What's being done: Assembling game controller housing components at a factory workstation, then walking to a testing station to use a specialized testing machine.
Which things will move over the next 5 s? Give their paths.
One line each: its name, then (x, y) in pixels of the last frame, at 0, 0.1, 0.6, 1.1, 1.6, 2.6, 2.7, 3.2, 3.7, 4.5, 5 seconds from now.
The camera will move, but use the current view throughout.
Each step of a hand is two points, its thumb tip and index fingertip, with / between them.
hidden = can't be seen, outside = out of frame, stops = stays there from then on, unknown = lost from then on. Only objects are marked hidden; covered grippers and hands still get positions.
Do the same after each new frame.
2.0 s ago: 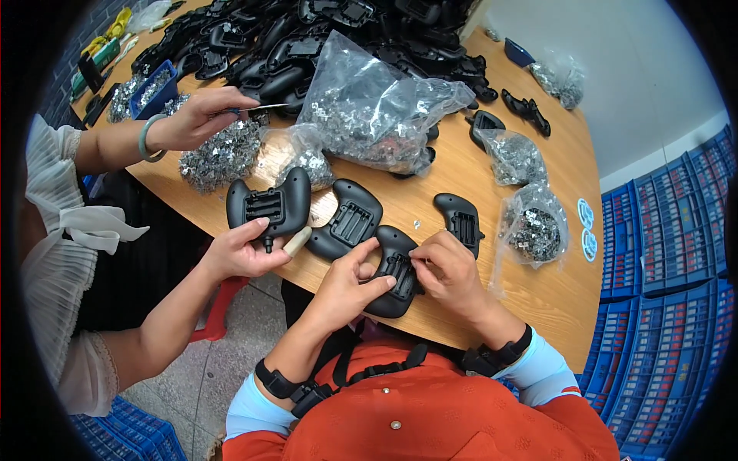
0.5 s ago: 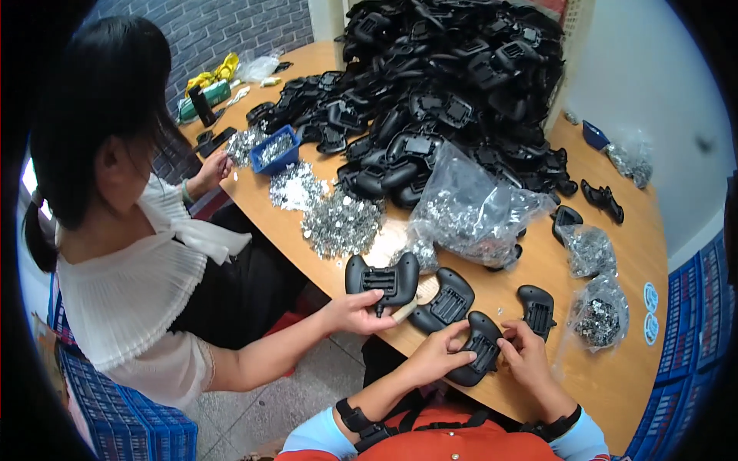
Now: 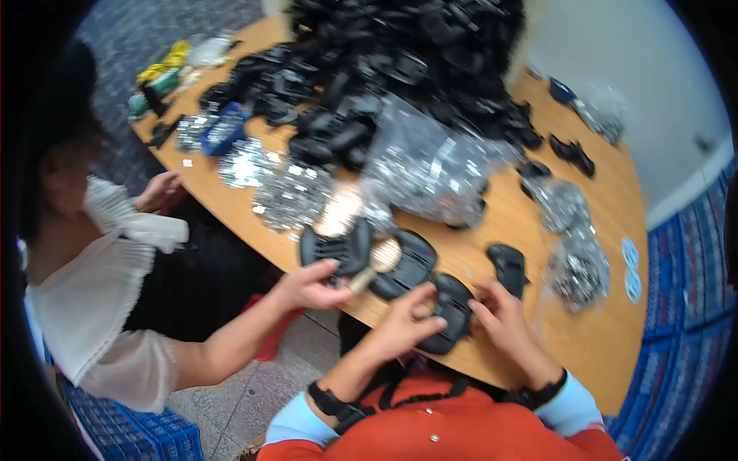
black controller back shell: (447, 312) (444, 313) (457, 311) (456, 309) (451, 302) (437, 275) (437, 276) (434, 279) (389, 269) (354, 273) (360, 270)
black controller back shell: (407, 265) (407, 265) (407, 265) (407, 265) (407, 265) (407, 265) (407, 265) (407, 265) (403, 265) (440, 273) (470, 289)
left hand: (442, 324)/(436, 287) (439, 323)/(433, 285) (446, 318)/(437, 277) (448, 303)/(436, 260) (454, 294)/(438, 254) (432, 250)/(435, 241) (429, 250)/(433, 241) (429, 252)/(434, 245) (390, 248)/(402, 245) (355, 255)/(364, 232) (361, 247)/(367, 225)
right hand: (472, 306)/(475, 288) (471, 302)/(472, 284) (485, 298)/(476, 309) (483, 297)/(473, 308) (489, 295)/(468, 302) (457, 314)/(473, 256) (459, 316)/(475, 258) (457, 320)/(471, 260) (427, 303)/(432, 280) (433, 314)/(423, 273) (469, 333)/(490, 288)

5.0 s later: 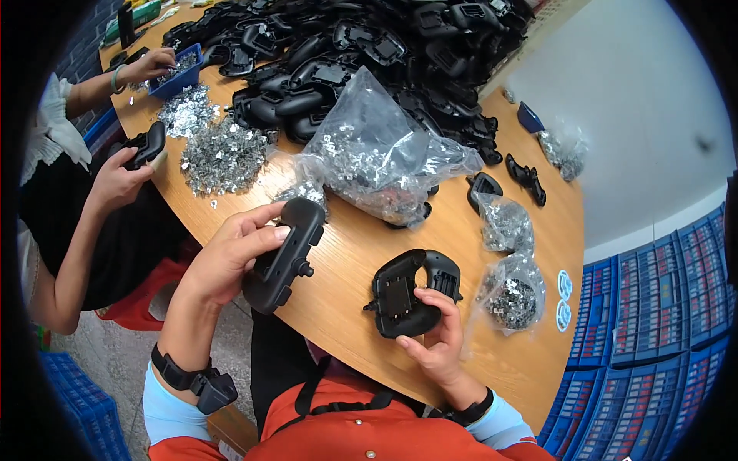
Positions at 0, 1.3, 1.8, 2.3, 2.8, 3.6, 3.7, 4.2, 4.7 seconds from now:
black controller back shell: (284, 256) (275, 250) (276, 254) (334, 284) (350, 276) (355, 281) (354, 281) (348, 282) (344, 331)
black controller back shell: (401, 295) (376, 267) (364, 256) (363, 296) stops
left hand: (289, 230)/(301, 205) (280, 224)/(294, 209) (279, 230)/(306, 227) (329, 251)/(345, 254) (347, 247)/(355, 259) (351, 251)/(357, 266) (353, 251)/(356, 267) (340, 252)/(355, 271) (352, 322)/(349, 285)
right hand: (395, 343)/(424, 299) (353, 312)/(352, 264) (319, 286)/(325, 263) (369, 275)/(386, 233) (381, 265)/(396, 227) (379, 267)/(404, 234) (379, 265)/(401, 234) (381, 269)/(391, 232) (465, 325)/(471, 321)

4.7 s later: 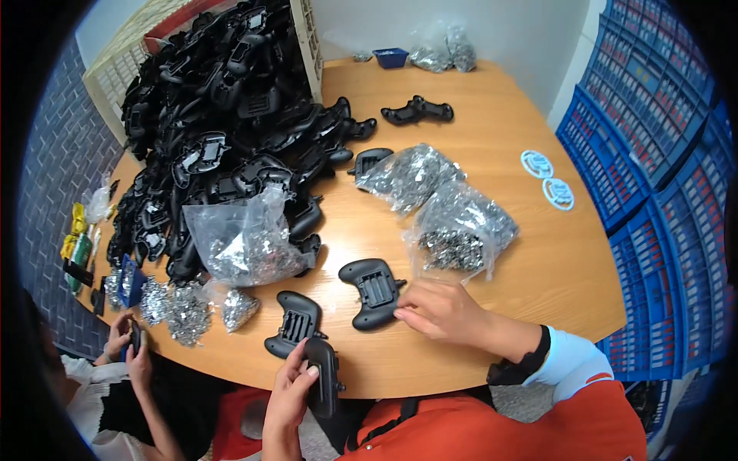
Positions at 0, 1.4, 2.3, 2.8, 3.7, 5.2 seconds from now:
black controller back shell: (322, 376) (325, 359) (333, 351) (341, 357) (310, 334) (317, 361)
left hand: (315, 368)/(309, 338) (323, 358)/(296, 326) (330, 354)/(300, 320) (336, 360)/(305, 320) (293, 345)/(282, 323) (303, 364)/(292, 336)
right hand: (402, 315)/(406, 308) (538, 258)/(407, 163) (293, 298)/(291, 286) (331, 342)/(332, 329) (339, 358)/(331, 356) (275, 305)/(274, 301)

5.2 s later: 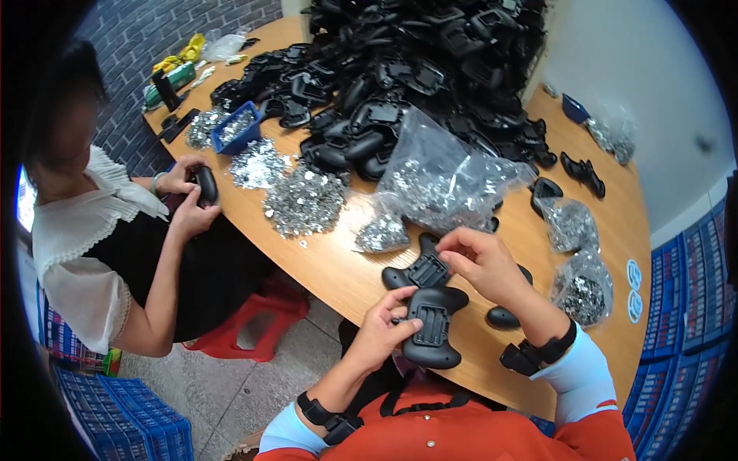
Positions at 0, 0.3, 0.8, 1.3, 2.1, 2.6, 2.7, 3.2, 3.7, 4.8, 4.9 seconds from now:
black controller back shell: (432, 326) (431, 327) (424, 297) (440, 302) (402, 346) (365, 342) (363, 340) (364, 337) (383, 341) (391, 334) (387, 335)
black controller back shell: (423, 269) (423, 269) (423, 269) (423, 269) (421, 271) (403, 283) (410, 291) (412, 282) stops
left hand: (421, 322)/(417, 289) (422, 324)/(419, 292) (423, 318)/(393, 273) (414, 322)/(420, 311) (396, 328)/(394, 296) (357, 320)/(353, 288) (355, 317)/(350, 287) (358, 315)/(356, 285) (381, 316)/(381, 284) (384, 334)/(376, 301) (380, 336)/(372, 303)
right hand: (445, 256)/(443, 251) (438, 256)/(436, 251) (462, 318)/(465, 291) (455, 265)/(443, 253) (459, 292)/(451, 271) (437, 292)/(421, 267) (434, 298)/(411, 268) (412, 325)/(427, 281) (420, 350)/(423, 334) (432, 340)/(426, 330) (439, 327)/(432, 314)

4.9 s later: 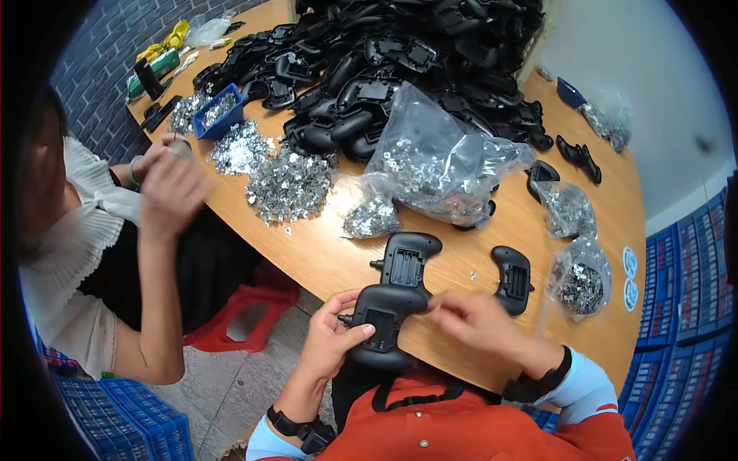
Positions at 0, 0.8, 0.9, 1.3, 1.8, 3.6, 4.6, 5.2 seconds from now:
left hand: (375, 327)/(365, 292) (372, 328)/(367, 297) (371, 327)/(367, 296) (368, 325)/(363, 293) (360, 326)/(355, 292) (367, 321)/(362, 289) stops
right hand: (437, 317)/(429, 304) (416, 231)/(404, 215) (398, 209)/(388, 198) (371, 199)/(363, 194) (385, 193)/(384, 184) (393, 219)/(390, 209) (395, 207)/(386, 209) (383, 208)/(390, 200)

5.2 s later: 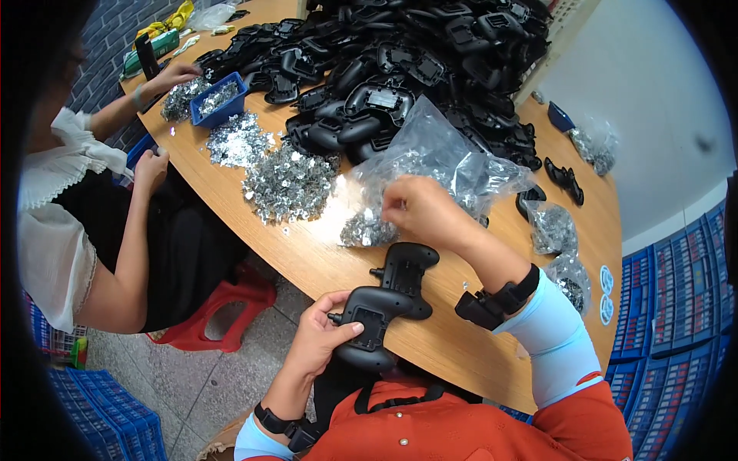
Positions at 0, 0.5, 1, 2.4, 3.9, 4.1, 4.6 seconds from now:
black controller back shell: (370, 327) (370, 326) (370, 326) (395, 336) (408, 341) stops
left hand: (362, 328)/(355, 296) (362, 325)/(354, 294) (363, 326)/(357, 295) (394, 334)/(386, 299) (411, 337)/(405, 299) stops
right hand: (385, 215)/(392, 208) (393, 215)/(380, 204) (387, 222)/(390, 212) (438, 307)/(435, 302) (427, 320)/(431, 318) (425, 321)/(430, 318) (426, 317)/(425, 314)

